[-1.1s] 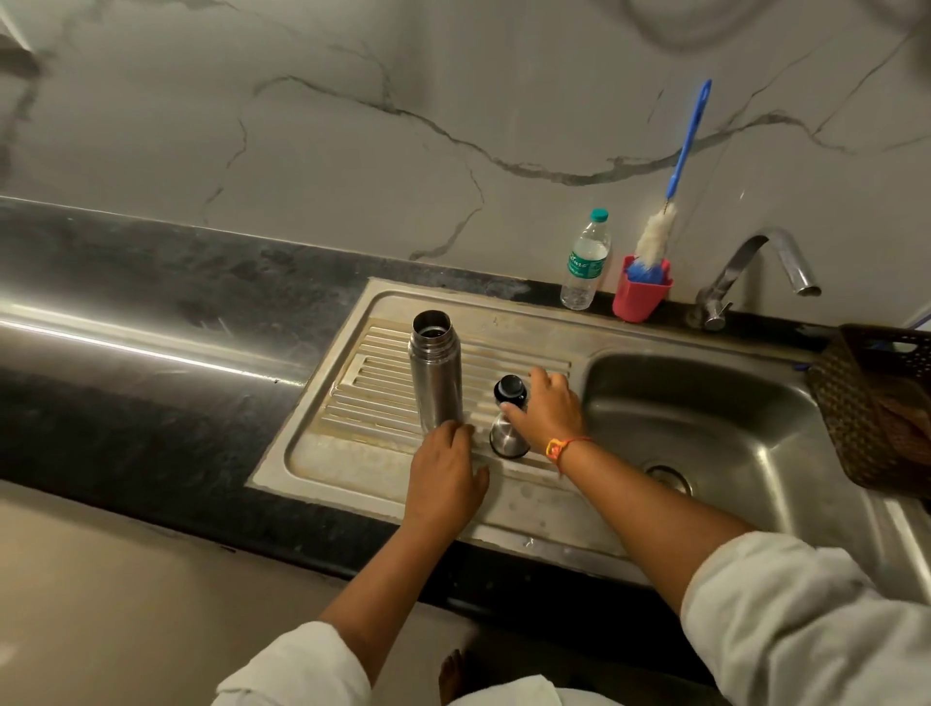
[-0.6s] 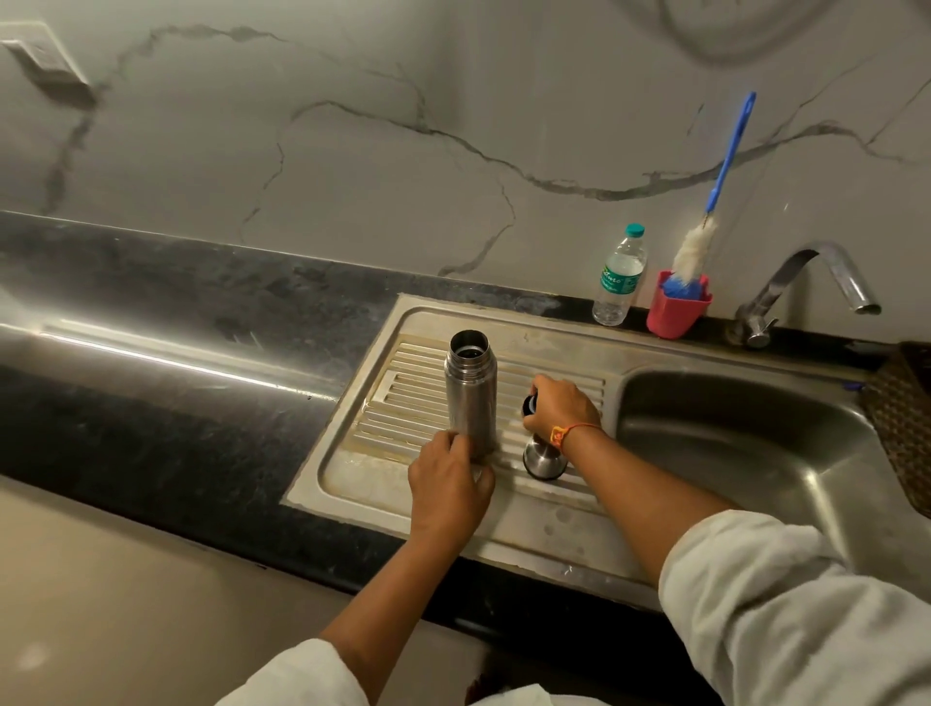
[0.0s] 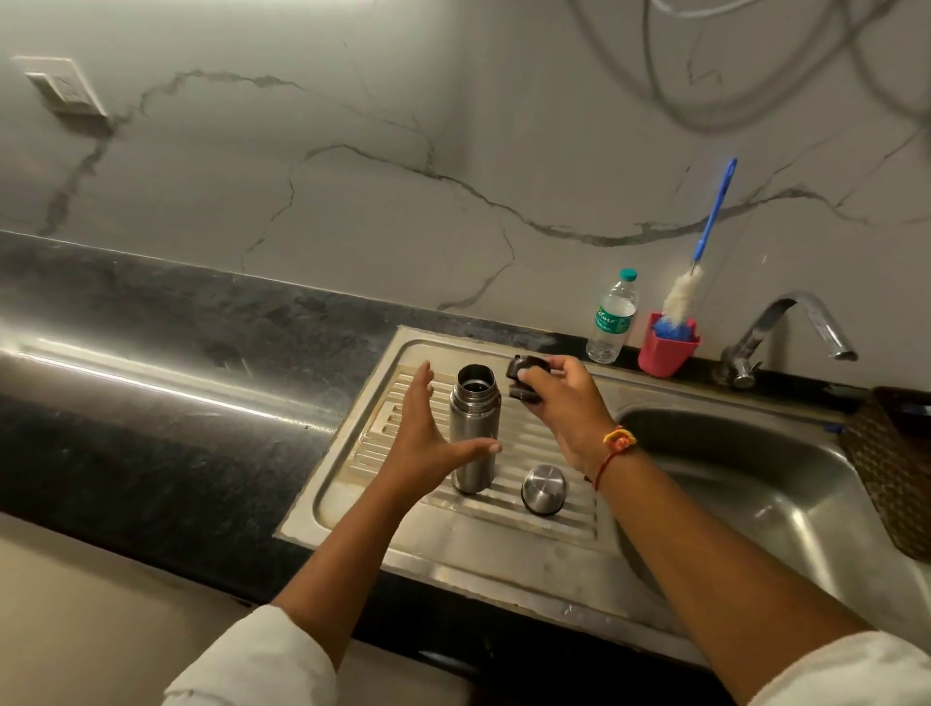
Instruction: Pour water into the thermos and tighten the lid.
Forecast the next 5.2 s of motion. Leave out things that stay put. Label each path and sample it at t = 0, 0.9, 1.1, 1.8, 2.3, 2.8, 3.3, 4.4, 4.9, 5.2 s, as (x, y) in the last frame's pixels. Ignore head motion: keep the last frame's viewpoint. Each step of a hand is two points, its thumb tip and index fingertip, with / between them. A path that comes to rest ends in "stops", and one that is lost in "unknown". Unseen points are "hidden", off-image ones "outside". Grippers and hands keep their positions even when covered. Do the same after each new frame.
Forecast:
black thermos stopper: (527, 377) (478, 378) (471, 373) (473, 377) (477, 382) (477, 375) (483, 379) (487, 383) stops
left hand: (502, 447)/(434, 364) (504, 418)/(474, 379) (505, 419)/(475, 385) (505, 419)/(473, 385) (502, 420)/(472, 381) (503, 421)/(474, 386) (497, 417)/(477, 384) (503, 424)/(482, 380) (510, 476)/(449, 427) (509, 485)/(445, 439)
right hand: (519, 368)/(530, 358) (484, 401)/(452, 363) (466, 389)/(470, 361) (464, 386)/(466, 369) (470, 413)/(445, 362) (449, 398)/(472, 363) (455, 391)/(475, 352) (461, 389)/(474, 354) (538, 511)/(546, 466) (538, 502)/(544, 462)

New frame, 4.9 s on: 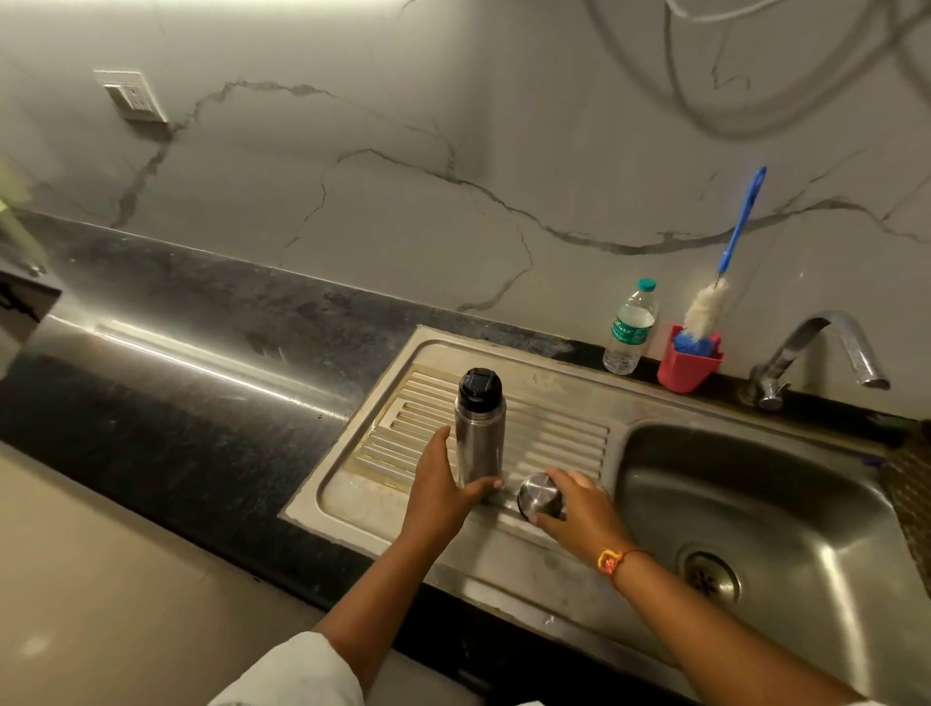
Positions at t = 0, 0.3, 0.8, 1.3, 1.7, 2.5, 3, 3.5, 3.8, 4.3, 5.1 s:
steel thermos cup lid: (540, 498) (544, 494) (555, 454) (503, 369) (483, 396) (483, 397) (483, 405) (483, 409) (482, 403) stops
left hand: (500, 482)/(447, 428) (498, 490)/(441, 440) (500, 460)/(439, 407) (508, 434)/(474, 400) (505, 434)/(470, 404) (503, 433)/(470, 402) (506, 432)/(469, 399) (506, 431)/(470, 403) (503, 430)/(469, 402) (503, 432)/(472, 400) (496, 445)/(471, 412)
right hand: (529, 520)/(544, 476) (529, 511)/(540, 472) (531, 458)/(545, 420) (490, 390)/(485, 332) (496, 410)/(457, 366) (479, 406)/(459, 366) (435, 385)/(493, 381) (438, 368)/(493, 378) (489, 419)/(457, 370) (469, 410)/(475, 357) (471, 435)/(475, 370)

